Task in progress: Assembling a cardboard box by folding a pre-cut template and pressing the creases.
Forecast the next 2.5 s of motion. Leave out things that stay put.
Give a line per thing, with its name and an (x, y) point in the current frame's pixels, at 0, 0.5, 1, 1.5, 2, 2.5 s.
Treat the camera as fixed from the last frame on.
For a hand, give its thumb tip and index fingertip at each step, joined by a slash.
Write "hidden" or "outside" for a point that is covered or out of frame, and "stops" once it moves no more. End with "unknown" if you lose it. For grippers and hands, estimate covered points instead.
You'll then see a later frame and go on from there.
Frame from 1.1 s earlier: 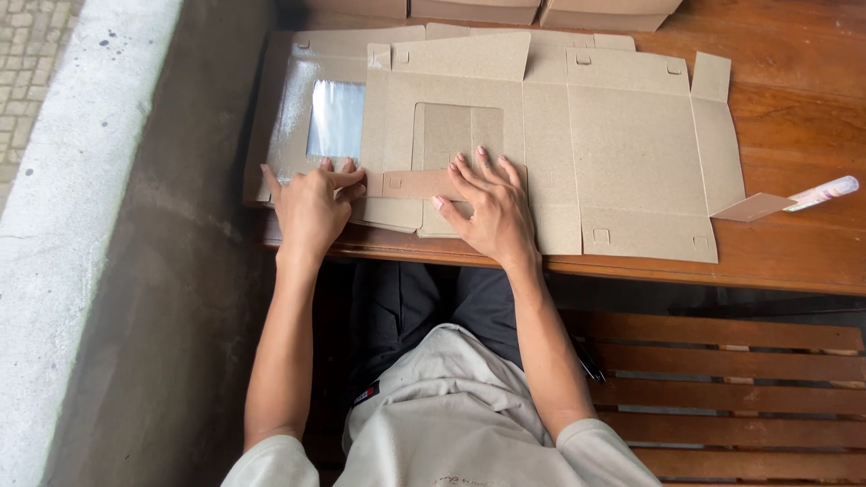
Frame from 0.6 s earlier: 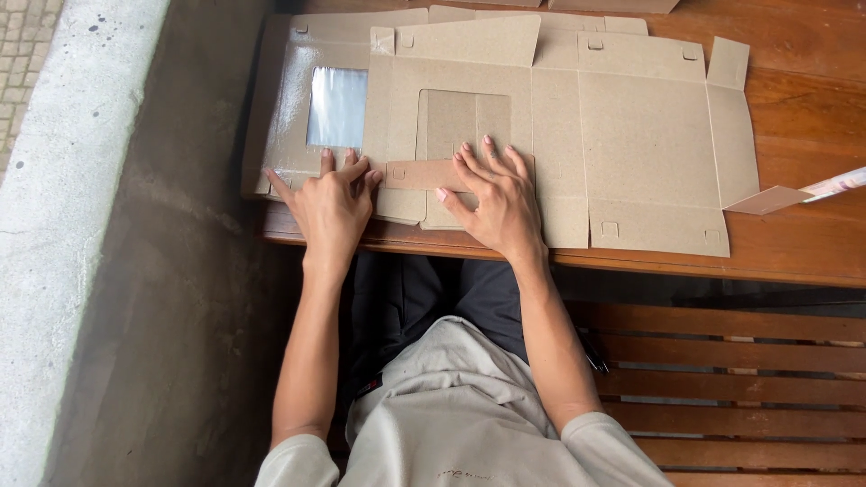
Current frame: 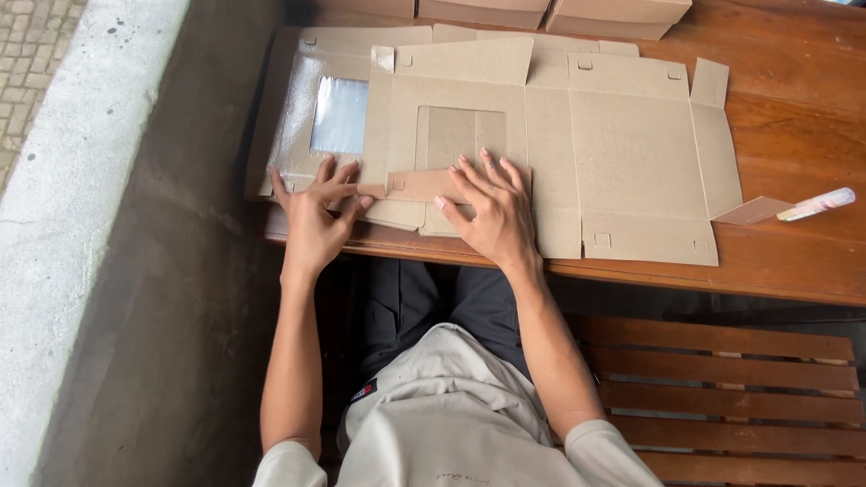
brown cardboard box template with window: (578, 150) (544, 160) (509, 172) (472, 157) (456, 156) (462, 193)
left hand: (373, 200)/(370, 186) (319, 161)/(324, 165) (263, 143)/(266, 140) (414, 225)/(365, 158) (396, 245)/(393, 226) (381, 271)/(333, 228)
right hand: (439, 201)/(451, 171) (517, 254)/(524, 206) (577, 269)/(568, 251) (501, 234)/(499, 235) (535, 309)/(588, 265) (634, 351)/(663, 351)

